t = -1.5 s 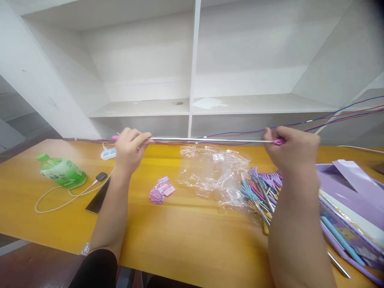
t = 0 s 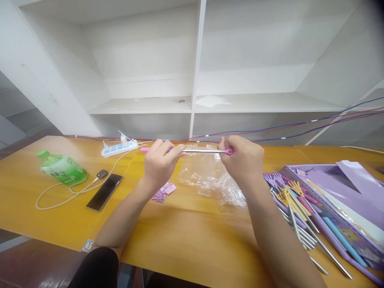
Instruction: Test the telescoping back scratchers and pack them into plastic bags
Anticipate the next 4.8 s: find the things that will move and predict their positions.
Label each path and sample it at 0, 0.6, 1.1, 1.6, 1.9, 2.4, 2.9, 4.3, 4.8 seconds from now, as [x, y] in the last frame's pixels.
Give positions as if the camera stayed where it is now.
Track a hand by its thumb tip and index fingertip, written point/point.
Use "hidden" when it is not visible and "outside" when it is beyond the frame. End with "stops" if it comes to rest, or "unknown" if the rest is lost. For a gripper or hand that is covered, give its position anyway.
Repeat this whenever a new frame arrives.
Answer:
pink telescoping back scratcher: [192, 150] [195, 152] [191, 163] [209, 158] [214, 152] [222, 148] [223, 157] [228, 156] [224, 150]
clear plastic bag: hidden hidden hidden hidden hidden hidden hidden [202, 159] [186, 148]
left hand: [184, 150]/[183, 150] [187, 154]/[187, 153] [197, 162]/[196, 163] [195, 162]/[194, 167] [197, 165]/[195, 171] [211, 187]/[217, 178] [210, 187]/[213, 185] [217, 193]/[231, 188] [207, 170]/[209, 186]
right hand: [225, 139]/[234, 154] [229, 139]/[237, 154] [207, 158]/[205, 162] [225, 152]/[226, 156] [237, 142]/[238, 140] [216, 143]/[214, 153] [215, 158]/[219, 162] [217, 165]/[211, 153] [208, 157]/[204, 152]

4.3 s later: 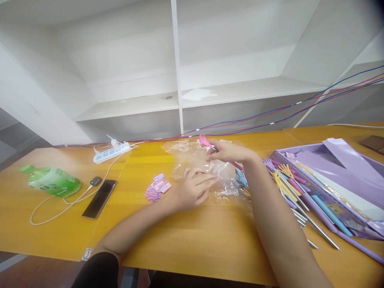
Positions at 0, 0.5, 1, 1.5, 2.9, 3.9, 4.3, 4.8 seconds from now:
pink telescoping back scratcher: [216, 150] [209, 144] [193, 153] [192, 154] [194, 149] [181, 144] [167, 148] [159, 149]
clear plastic bag: [191, 155] [173, 147] [137, 136] [121, 132] [137, 135] [122, 135] [132, 143] [147, 145]
left hand: [207, 188]/[221, 181] [195, 166]/[200, 181] [173, 145]/[176, 149] [163, 141]/[166, 142] [165, 143]/[172, 144] [164, 143]/[159, 140] [177, 152]/[175, 150] [181, 155]/[178, 155]
right hand: [206, 159]/[201, 148] [194, 154]/[191, 148] [189, 151]/[189, 162] [187, 154]/[192, 162] [190, 148]/[194, 147] [198, 149]/[199, 153] [182, 151]/[190, 150] [181, 159]/[169, 155]

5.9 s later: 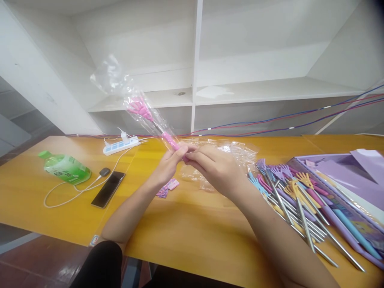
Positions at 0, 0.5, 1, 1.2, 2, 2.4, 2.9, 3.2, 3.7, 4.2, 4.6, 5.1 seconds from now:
pink telescoping back scratcher: [159, 130] [152, 127] [169, 135] [168, 133] [173, 131] [175, 132] [175, 132] [174, 131] [174, 131] [176, 130] [177, 129] [180, 127]
clear plastic bag: [141, 110] [142, 115] [164, 128] [164, 128] [165, 120] [164, 117] [163, 116] [161, 116] [162, 117] [167, 119] [168, 116] [168, 111]
left hand: [187, 146]/[200, 151] [182, 141]/[185, 153] [191, 146]/[192, 144] [182, 140]/[185, 137] [191, 148]/[192, 145] [198, 159]/[195, 146] [199, 159]/[199, 145] [198, 157]/[197, 142] [196, 156]/[196, 152] [197, 156]/[200, 154] stops
right hand: [193, 160]/[186, 160] [198, 157]/[189, 153] [194, 161]/[190, 164] [196, 158]/[194, 161] [193, 157]/[197, 161] [196, 156]/[200, 159] [195, 155]/[201, 159] [196, 153]/[198, 153] [193, 153]/[198, 156] [194, 152]/[197, 152] [195, 154]/[199, 149] [196, 148]/[200, 152]

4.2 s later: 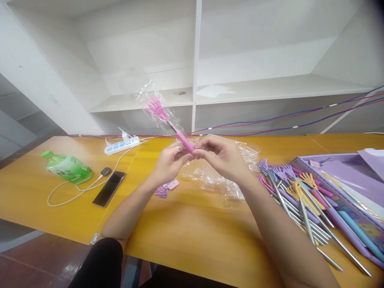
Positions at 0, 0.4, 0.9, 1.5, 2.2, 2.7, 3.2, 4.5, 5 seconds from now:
pink telescoping back scratcher: [175, 130] [175, 129] [179, 127] [182, 131] [184, 134] [183, 129] [169, 155] [168, 160] [176, 167]
clear plastic bag: [166, 118] [166, 116] [166, 111] [176, 120] [182, 126] [178, 116] [168, 149] [167, 150] [177, 157]
left hand: [195, 156]/[198, 154] [194, 155]/[200, 150] [193, 154]/[199, 152] [191, 154]/[185, 166] [188, 156]/[184, 166] [188, 159]/[183, 171] [170, 131]/[172, 133] [172, 135]/[167, 139] [181, 139]/[179, 141]
right hand: [192, 152]/[196, 152] [193, 154]/[197, 149] [194, 148]/[199, 152] [194, 151]/[198, 163] [195, 153]/[196, 169] [193, 156]/[196, 172] [174, 181]/[177, 191] [176, 182]/[176, 184] [213, 137]/[208, 135]

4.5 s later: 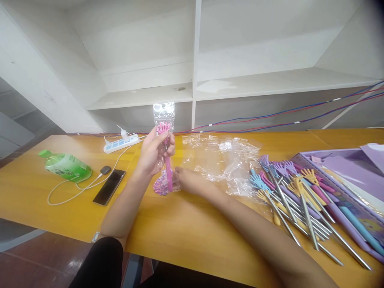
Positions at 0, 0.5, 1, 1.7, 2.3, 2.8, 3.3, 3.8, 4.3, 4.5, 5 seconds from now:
pink telescoping back scratcher: [167, 158] [176, 165] [184, 171] [185, 170] [187, 175] [186, 179] [186, 180] [186, 183] [187, 182] [186, 182] [187, 178]
clear plastic bag: [166, 147] [177, 154] [187, 160] [187, 161] [191, 166] [192, 167] [192, 167] [192, 169] [192, 169] [191, 169] [192, 164]
small pink label card: hidden [207, 128] [194, 148] [191, 142] [211, 129] [212, 130] [215, 132] [214, 137] [207, 139] [205, 140] [205, 136]
left hand: [172, 132]/[166, 136] [181, 136]/[179, 138] [189, 148]/[194, 138] [189, 146]/[192, 136] [197, 152]/[199, 133] [198, 156]/[200, 133] [198, 159]/[208, 140] [198, 160]/[211, 146] [196, 157]/[207, 143] stops
right hand: [177, 180]/[176, 182] [214, 133]/[209, 131] [206, 152]/[204, 152] [198, 148]/[189, 140] [218, 128]/[217, 123] [218, 128]/[220, 122] [220, 129]/[227, 121] [214, 134]/[212, 125] [213, 135]/[211, 128] [214, 136]/[208, 135] [218, 130]/[213, 128]

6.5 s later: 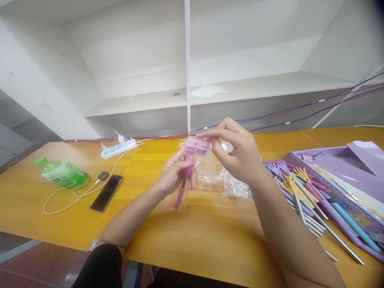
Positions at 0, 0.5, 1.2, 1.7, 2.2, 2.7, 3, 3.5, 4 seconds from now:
clear plastic bag: [187, 173] [184, 170] [184, 172] [186, 172] [189, 171] [191, 171] [192, 172] [192, 173] [178, 168]
small pink label card: [197, 146] [188, 142] [189, 144] [193, 144] [199, 144] [202, 148] [205, 149] [202, 152] [168, 140]
left hand: [193, 159]/[201, 148] [188, 155]/[193, 143] [186, 155]/[193, 146] [192, 158]/[198, 144] [195, 162]/[200, 150] [200, 166]/[205, 159] [201, 166]/[206, 159] [200, 166]/[204, 157] [177, 151]/[177, 144]
right hand: [213, 139]/[199, 138] [200, 145]/[191, 147] [204, 153]/[197, 157] [200, 141]/[194, 135] [191, 148]/[193, 148] [190, 151]/[194, 151] [190, 148]/[196, 154] [208, 128]/[205, 147] [185, 184]/[188, 183]

